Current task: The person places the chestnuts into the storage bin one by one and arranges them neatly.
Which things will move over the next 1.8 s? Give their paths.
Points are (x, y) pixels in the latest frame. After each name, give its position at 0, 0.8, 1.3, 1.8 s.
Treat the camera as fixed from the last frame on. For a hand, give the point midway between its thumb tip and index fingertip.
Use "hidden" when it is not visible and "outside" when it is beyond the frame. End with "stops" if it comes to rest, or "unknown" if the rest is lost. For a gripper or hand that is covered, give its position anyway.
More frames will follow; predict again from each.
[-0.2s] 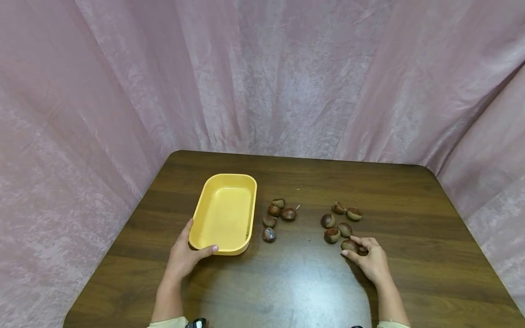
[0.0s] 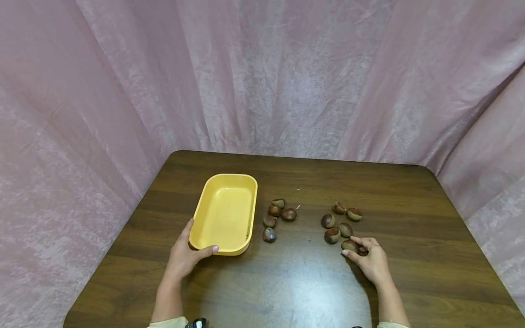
brown chestnut: (349, 246) (334, 235) (319, 224) (300, 217)
right hand: (344, 242) (330, 230) (313, 221) (296, 215)

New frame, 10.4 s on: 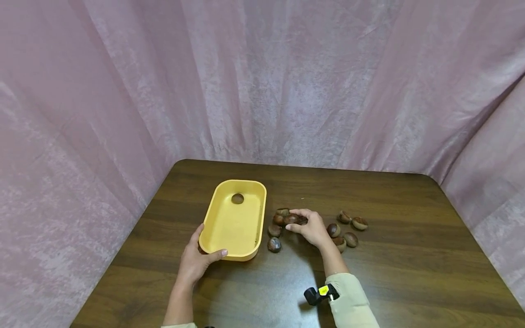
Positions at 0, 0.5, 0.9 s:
dark reddish-brown chestnut: (291, 220) (275, 210) (264, 204)
right hand: (286, 219) (269, 209) (261, 205)

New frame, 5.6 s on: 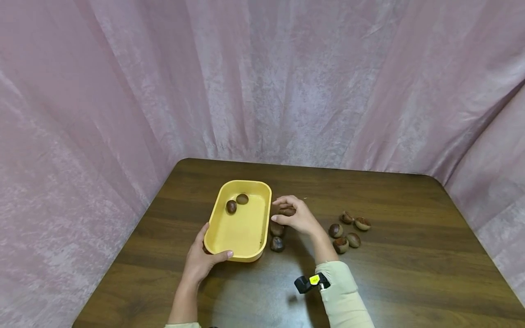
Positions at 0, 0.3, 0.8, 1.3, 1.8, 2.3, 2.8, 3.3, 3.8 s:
right hand: (271, 211) (277, 212) (283, 214) (285, 209) (283, 209) (284, 215) (286, 217) (286, 216) (275, 210)

